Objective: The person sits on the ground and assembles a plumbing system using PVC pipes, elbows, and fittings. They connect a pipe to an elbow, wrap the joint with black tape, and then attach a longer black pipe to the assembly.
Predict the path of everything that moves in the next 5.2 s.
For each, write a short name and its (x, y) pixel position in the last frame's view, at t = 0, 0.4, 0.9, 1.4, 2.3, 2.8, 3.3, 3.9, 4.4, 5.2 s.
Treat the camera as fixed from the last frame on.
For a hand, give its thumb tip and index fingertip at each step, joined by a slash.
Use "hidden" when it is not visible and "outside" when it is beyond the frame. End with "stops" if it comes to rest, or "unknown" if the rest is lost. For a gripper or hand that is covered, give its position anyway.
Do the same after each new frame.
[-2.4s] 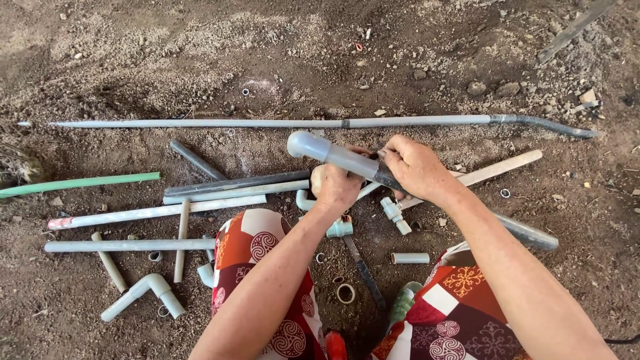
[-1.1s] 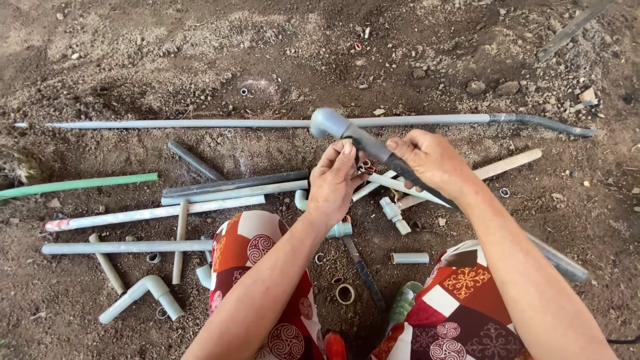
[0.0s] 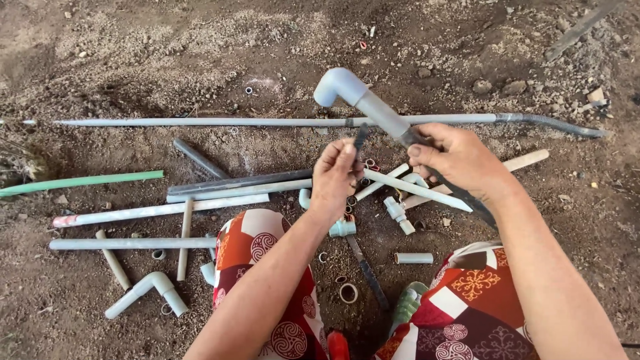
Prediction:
black pipe with grey elbow: (440, 168) (429, 184) (430, 183) (438, 172) (434, 163) (447, 181) (459, 192) (457, 193) (450, 197) (444, 194)
black tape strip: (360, 137) (380, 160) (381, 161) (380, 151) (385, 148) (385, 155) (372, 171) (370, 175) (363, 182) (353, 183)
left hand: (351, 146)/(357, 146) (361, 149)/(370, 154) (367, 152)/(373, 155) (377, 159)/(377, 157) (378, 159)/(375, 167) (372, 157)/(370, 172) (369, 159)/(367, 167) (362, 167)/(362, 174) (365, 163)/(360, 164) (351, 165)/(352, 168)
right hand: (406, 154)/(407, 137) (388, 172)/(389, 142) (387, 175)/(386, 140) (400, 156)/(401, 126) (403, 153)/(409, 125) (395, 169)/(383, 143) (383, 183)/(374, 168) (376, 188)/(364, 167) (371, 197)/(363, 182) (370, 199)/(356, 178)

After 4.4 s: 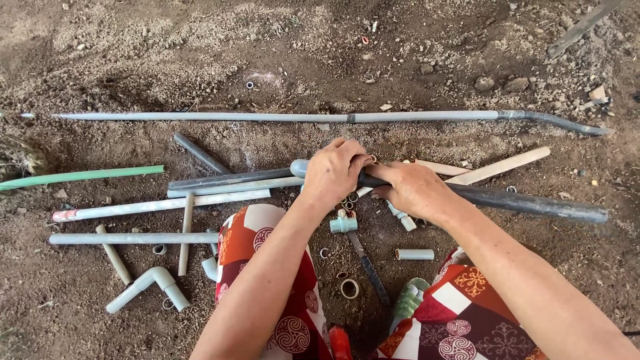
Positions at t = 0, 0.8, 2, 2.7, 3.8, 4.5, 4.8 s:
black pipe with grey elbow: (452, 193) (446, 190) (432, 179) (434, 178) (439, 178) (445, 181) (445, 181)
black tape strip: (365, 178) (354, 178) (387, 149) (388, 149) (385, 151) stops
left hand: (367, 158)/(361, 159) (353, 161)/(353, 164) (362, 155)/(358, 145) (363, 174)/(366, 170) (377, 165)/(376, 160) stops
right hand: (372, 192)/(365, 177) (372, 195)/(358, 173) (396, 165)/(390, 136) (399, 160)/(395, 134) (386, 167)/(384, 138) (392, 168)/(384, 143) (391, 173)/(383, 146)

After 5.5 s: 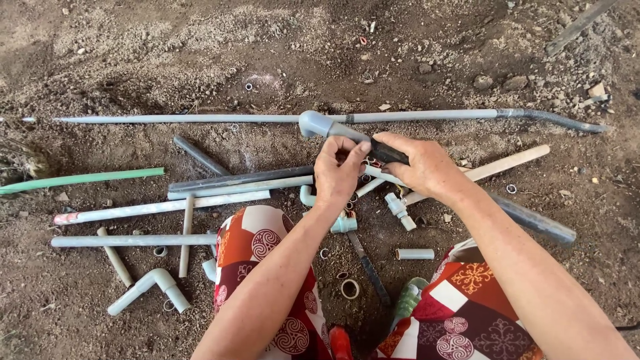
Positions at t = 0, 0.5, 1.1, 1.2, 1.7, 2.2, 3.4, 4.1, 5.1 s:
black pipe with grey elbow: (432, 172) (430, 145) (411, 154) (384, 150) (369, 109) (383, 111) (371, 110) (374, 108) (359, 104)
left hand: (365, 143)/(355, 151) (362, 134)/(353, 145) (341, 147)/(336, 149) (336, 145)/(329, 144) (308, 121)/(302, 114) (324, 112)/(321, 110) (303, 101)/(305, 109) (307, 107)/(294, 104) (293, 103)/(284, 99)
right hand: (390, 170)/(374, 140) (378, 143)/(359, 119) (362, 159)/(339, 140) (363, 153)/(344, 131) (388, 104)/(374, 127) (414, 93)/(411, 104) (433, 90)/(429, 104) (435, 89)/(430, 104) (466, 84)/(472, 87)

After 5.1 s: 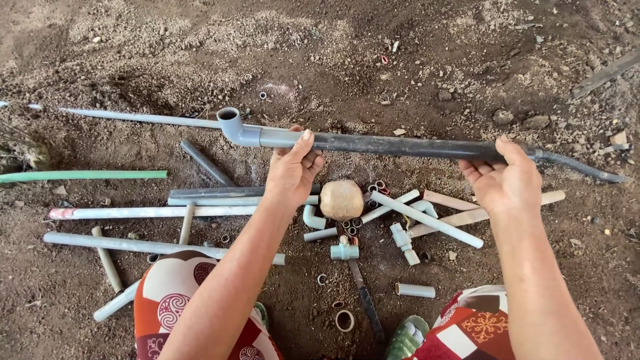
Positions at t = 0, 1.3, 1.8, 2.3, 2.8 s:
right hand: (498, 142)/(504, 144) (488, 132)/(482, 146) (481, 140)/(493, 149) (476, 147)/(487, 149) (493, 152)/(510, 145)

